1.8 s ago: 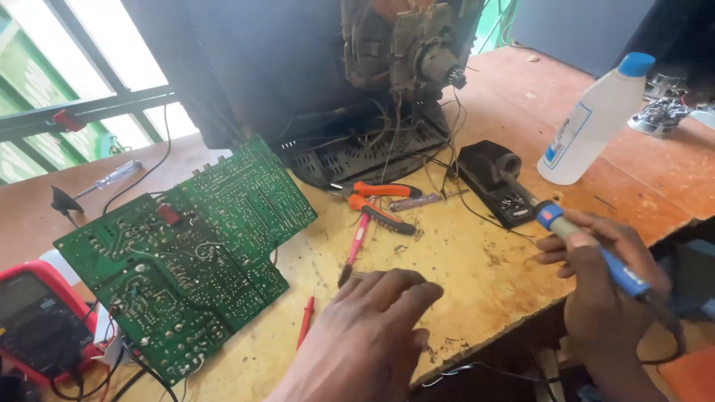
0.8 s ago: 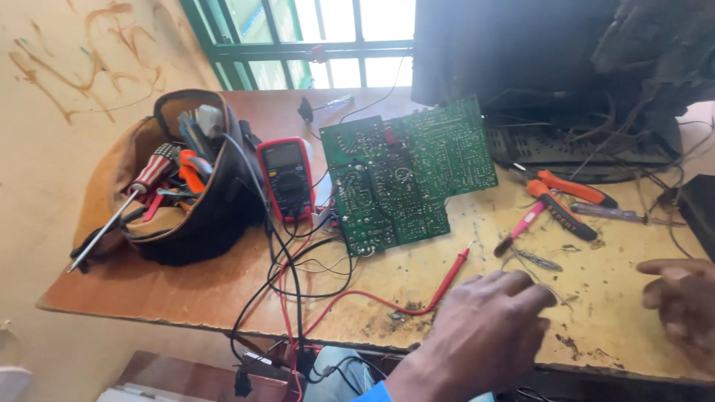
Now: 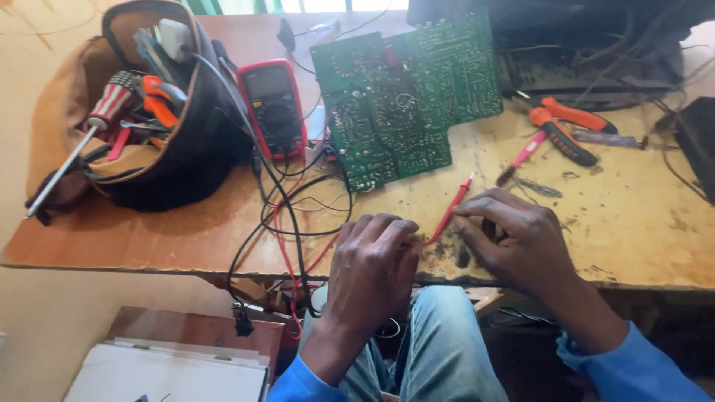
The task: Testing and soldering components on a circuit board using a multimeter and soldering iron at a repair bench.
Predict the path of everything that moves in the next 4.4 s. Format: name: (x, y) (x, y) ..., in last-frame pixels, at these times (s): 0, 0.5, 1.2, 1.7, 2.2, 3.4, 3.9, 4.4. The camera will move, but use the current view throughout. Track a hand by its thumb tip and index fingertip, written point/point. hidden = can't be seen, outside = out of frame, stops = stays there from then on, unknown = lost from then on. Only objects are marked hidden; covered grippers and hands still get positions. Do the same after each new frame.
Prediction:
white power plug with black cord: (174, 39) (174, 39) (174, 39) (174, 39) outside (591, 306) hidden hidden
left hand: (415, 248)/(415, 234) (520, 254)/(524, 243) (305, 138)/(298, 132) (228, 87)/(221, 81) (323, 138)/(352, 105) (578, 323)/(588, 303) (547, 315)/(561, 300) (523, 349)/(527, 334)
right hand: (457, 221)/(454, 214) (584, 215)/(573, 219) (416, 195)/(419, 203) (238, 83)/(249, 96) (243, 7)/outside (574, 306)/(609, 297) (560, 291)/(595, 296) unknown

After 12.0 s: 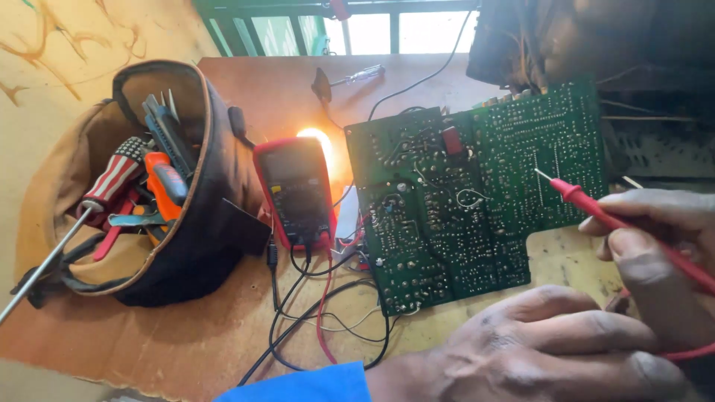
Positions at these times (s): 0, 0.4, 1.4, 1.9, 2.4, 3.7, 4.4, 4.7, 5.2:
red multimeter probe: (620, 227) (560, 246) (550, 241) (544, 242) (527, 251) (514, 249) (629, 277) (629, 319) (654, 355)
left hand: outside/(669, 374) (613, 393)/(627, 398) (592, 361)/(598, 351) (563, 284)/(555, 264) (578, 293)/(552, 265) (565, 283)/(552, 287) (620, 395)/(638, 386) outside outside
right hand: (613, 234)/(587, 211) (556, 247)/(534, 224) (556, 245)/(521, 227) (549, 245)/(517, 230) (542, 255)/(501, 248) (517, 254)/(492, 247) (603, 300)/(612, 266) (655, 341)/(638, 302) outside

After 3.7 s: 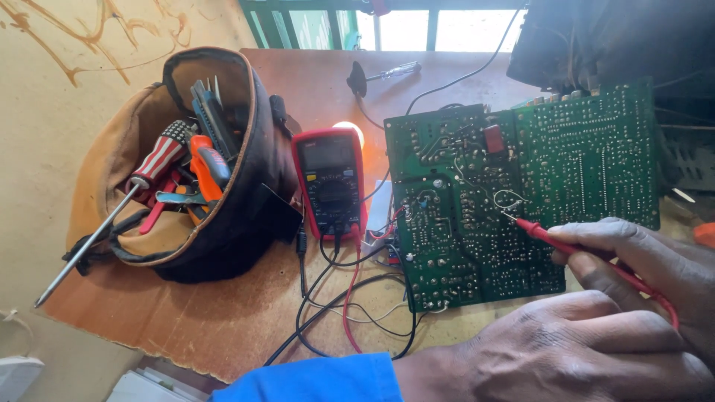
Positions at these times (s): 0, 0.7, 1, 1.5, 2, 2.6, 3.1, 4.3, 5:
red multimeter probe: (567, 248) (694, 287) (685, 331) outside stops
left hand: (619, 289)/(603, 293) outside/(705, 400) outside outside outside outside (499, 222)/(520, 224) (490, 200)/(533, 206) (497, 206)/(519, 207)
right hand: (569, 254)/(542, 245) (660, 310)/(674, 275) (714, 360)/(699, 317) outside outside outside (709, 296)/outside outside (677, 235)/(708, 236)

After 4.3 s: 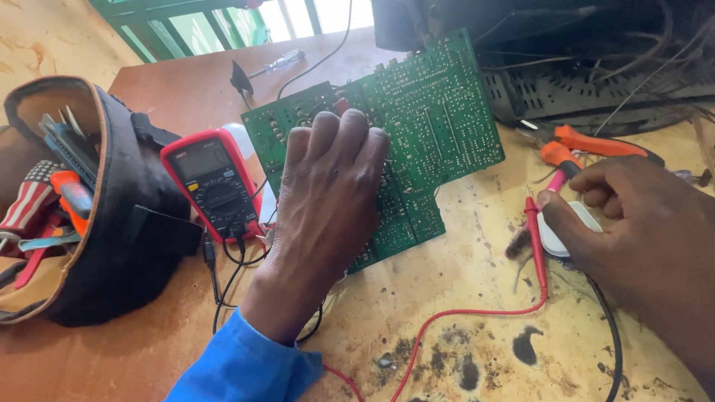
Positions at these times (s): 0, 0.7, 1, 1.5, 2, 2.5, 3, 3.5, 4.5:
left hand: (336, 164)/(367, 161) (344, 168)/(360, 165) (347, 161)/(350, 159) (319, 141)/(317, 139) (321, 140)/(319, 148) (313, 150)/(315, 157) (338, 166)/(337, 167) (353, 155)/(351, 169) (435, 176)/(421, 163)
right hand: (551, 199)/(575, 193) (477, 158)/(501, 153) (412, 166)/(414, 157) (364, 161)/(374, 169) (364, 160)/(372, 161) (361, 158)/(371, 163) (374, 160)/(380, 163) (380, 152)/(376, 159) outside

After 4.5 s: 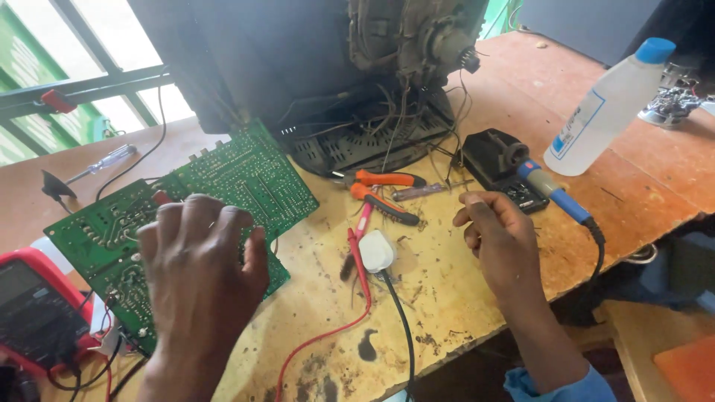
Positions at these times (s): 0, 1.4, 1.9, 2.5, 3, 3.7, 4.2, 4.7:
blue and grey soldering iron: (545, 185) hidden (326, 165) (365, 229) (374, 256) (358, 260) (370, 250) (284, 241)
short white wire: hidden (229, 212) hidden hidden hidden hidden (272, 201) (284, 215)
left hand: (260, 236)/(246, 228) (518, 247)/(524, 223) (204, 212)/(183, 223) (194, 210)/(186, 236) (189, 213)/(179, 238) (189, 218)/(180, 240) (188, 220)/(183, 226) (194, 222)/(196, 221)

